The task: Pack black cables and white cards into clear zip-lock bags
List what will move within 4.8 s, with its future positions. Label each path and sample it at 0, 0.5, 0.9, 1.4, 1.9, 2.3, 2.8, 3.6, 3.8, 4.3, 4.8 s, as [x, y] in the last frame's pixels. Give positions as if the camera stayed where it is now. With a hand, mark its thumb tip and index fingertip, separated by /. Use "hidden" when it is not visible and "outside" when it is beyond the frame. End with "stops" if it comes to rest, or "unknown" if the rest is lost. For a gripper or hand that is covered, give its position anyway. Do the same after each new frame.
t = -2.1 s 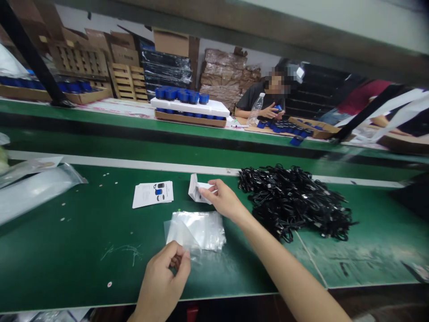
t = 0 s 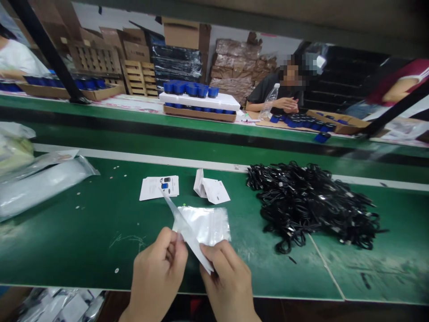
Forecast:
clear zip-lock bag: [178, 219] [183, 226] [187, 238] [185, 234] [185, 237] [185, 239] [194, 235] [200, 279] [200, 275] [209, 270] [206, 271]
folded white instruction card: [195, 246] [192, 234] [189, 237] [186, 231] [186, 233] [184, 234] [190, 229] [200, 278] [199, 277] [210, 275] [206, 276]
coiled black cable: hidden hidden hidden [275, 217] [245, 226] [210, 250] [210, 249] [197, 276] [195, 269] [210, 272] [206, 272]
left hand: [178, 240]/[178, 256] [193, 258]/[195, 255] unknown
right hand: [209, 258]/[196, 251] [206, 255]/[203, 246] [218, 251]/[208, 251] [281, 214]/[281, 212] [256, 221]/[244, 215] [224, 255]/[222, 275] [211, 266]/[207, 266] [206, 278]/[224, 282] [211, 266]/[211, 263] [224, 247]/[223, 260] [219, 247]/[219, 261]

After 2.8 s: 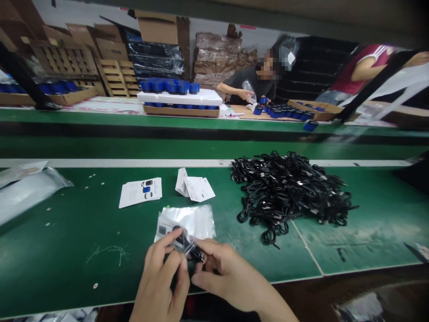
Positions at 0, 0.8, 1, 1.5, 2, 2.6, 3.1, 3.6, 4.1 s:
clear zip-lock bag: [174, 238] [181, 281] [179, 278] [190, 271] [187, 273] [183, 268] [188, 270] [185, 269] [179, 275]
folded white instruction card: [168, 233] [179, 281] [177, 281] [190, 277] [186, 279] [182, 279] hidden hidden hidden
coiled black cable: [191, 250] [178, 279] [174, 273] [190, 273] [187, 274] [183, 264] [182, 275] [187, 274] [181, 277]
left hand: [182, 264]/[187, 267] [198, 290]/[190, 250] [190, 263]/[185, 270] [180, 253]/[183, 260] [178, 252]/[178, 265] [173, 247]/[175, 248] [188, 270]/[197, 272] [183, 256]/[188, 260] [172, 258]/[176, 265]
right hand: [192, 267]/[188, 268] [189, 279]/[205, 281] [190, 267]/[191, 264] [205, 246]/[204, 258] [199, 247]/[200, 260] [196, 246]/[191, 259] [191, 270]/[187, 271] [194, 253]/[192, 264] [189, 257]/[182, 263]

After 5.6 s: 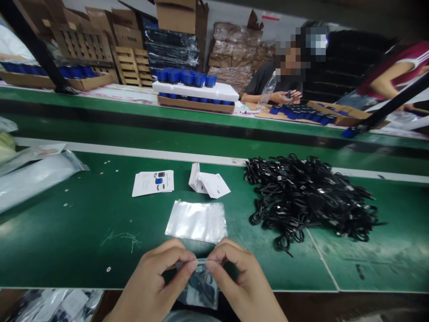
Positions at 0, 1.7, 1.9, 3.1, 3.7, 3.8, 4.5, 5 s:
clear zip-lock bag: hidden hidden hidden [201, 249] [196, 241] [195, 238] [177, 239] [179, 238]
left hand: [194, 261]/[196, 272] outside/[117, 318] [176, 273]/[187, 262] [189, 262]/[198, 246] [194, 252]/[199, 248] [194, 251]/[201, 252] [195, 253]/[190, 270] [182, 250]/[179, 266]

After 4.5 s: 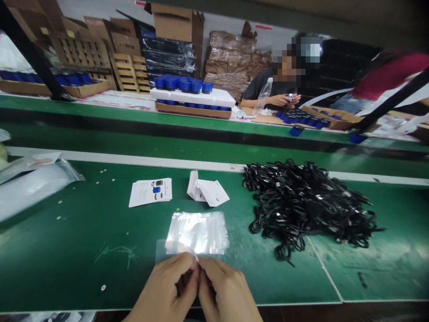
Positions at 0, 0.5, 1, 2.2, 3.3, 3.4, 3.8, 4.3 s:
clear zip-lock bag: [176, 252] [178, 252] [172, 232] [171, 223] [182, 242] [183, 244] [184, 240] [175, 244]
folded white instruction card: [214, 193] [214, 193] [207, 190] [197, 275] [180, 239] [179, 237] [180, 234] [171, 236]
coiled black cable: hidden hidden hidden hidden hidden hidden [258, 211] [210, 256]
left hand: [195, 267]/[190, 286] [181, 265]/[178, 283] [172, 243]/[172, 258] [166, 241]/[166, 257] unknown
right hand: [205, 277]/[192, 274] [210, 254]/[207, 270] [214, 202]/[210, 202] [197, 277]/[189, 285] [228, 245]/[216, 236] [263, 230]/[246, 220] [252, 210]/[251, 207] [208, 259]/[203, 272]

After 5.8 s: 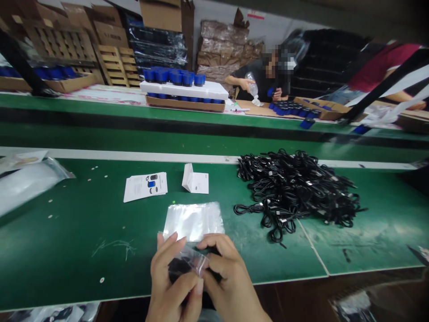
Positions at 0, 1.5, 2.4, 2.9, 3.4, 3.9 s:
clear zip-lock bag: [186, 266] [189, 268] [192, 263] [196, 265] stops
folded white instruction card: [182, 265] [188, 273] [191, 269] hidden hidden hidden
coiled black cable: [181, 267] [190, 270] [193, 265] [196, 272] stops
left hand: [187, 275]/[199, 287] [180, 252]/[182, 262] [182, 246]/[183, 252] [192, 261]/[197, 258] [190, 249]/[194, 257] [190, 258]/[195, 264]
right hand: [201, 263]/[195, 274] [207, 249]/[207, 261] [206, 246]/[207, 258] [202, 265]/[191, 271] [204, 249]/[202, 263] [205, 256]/[200, 264]

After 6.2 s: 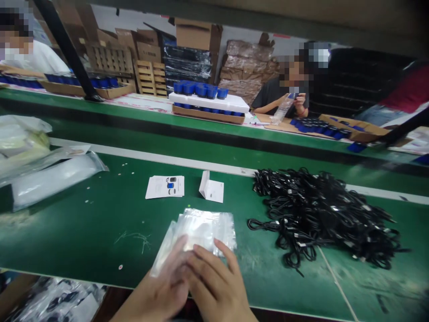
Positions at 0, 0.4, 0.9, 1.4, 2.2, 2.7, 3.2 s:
clear zip-lock bag: [173, 253] [185, 237] [200, 241] [194, 250] [177, 248] [186, 236] [189, 236]
right hand: [197, 272]/[186, 270] [213, 253]/[223, 239] [197, 259]/[211, 247] [194, 269]/[196, 250] [211, 256]/[205, 269] [206, 169]/[208, 167] [207, 174]/[209, 176]

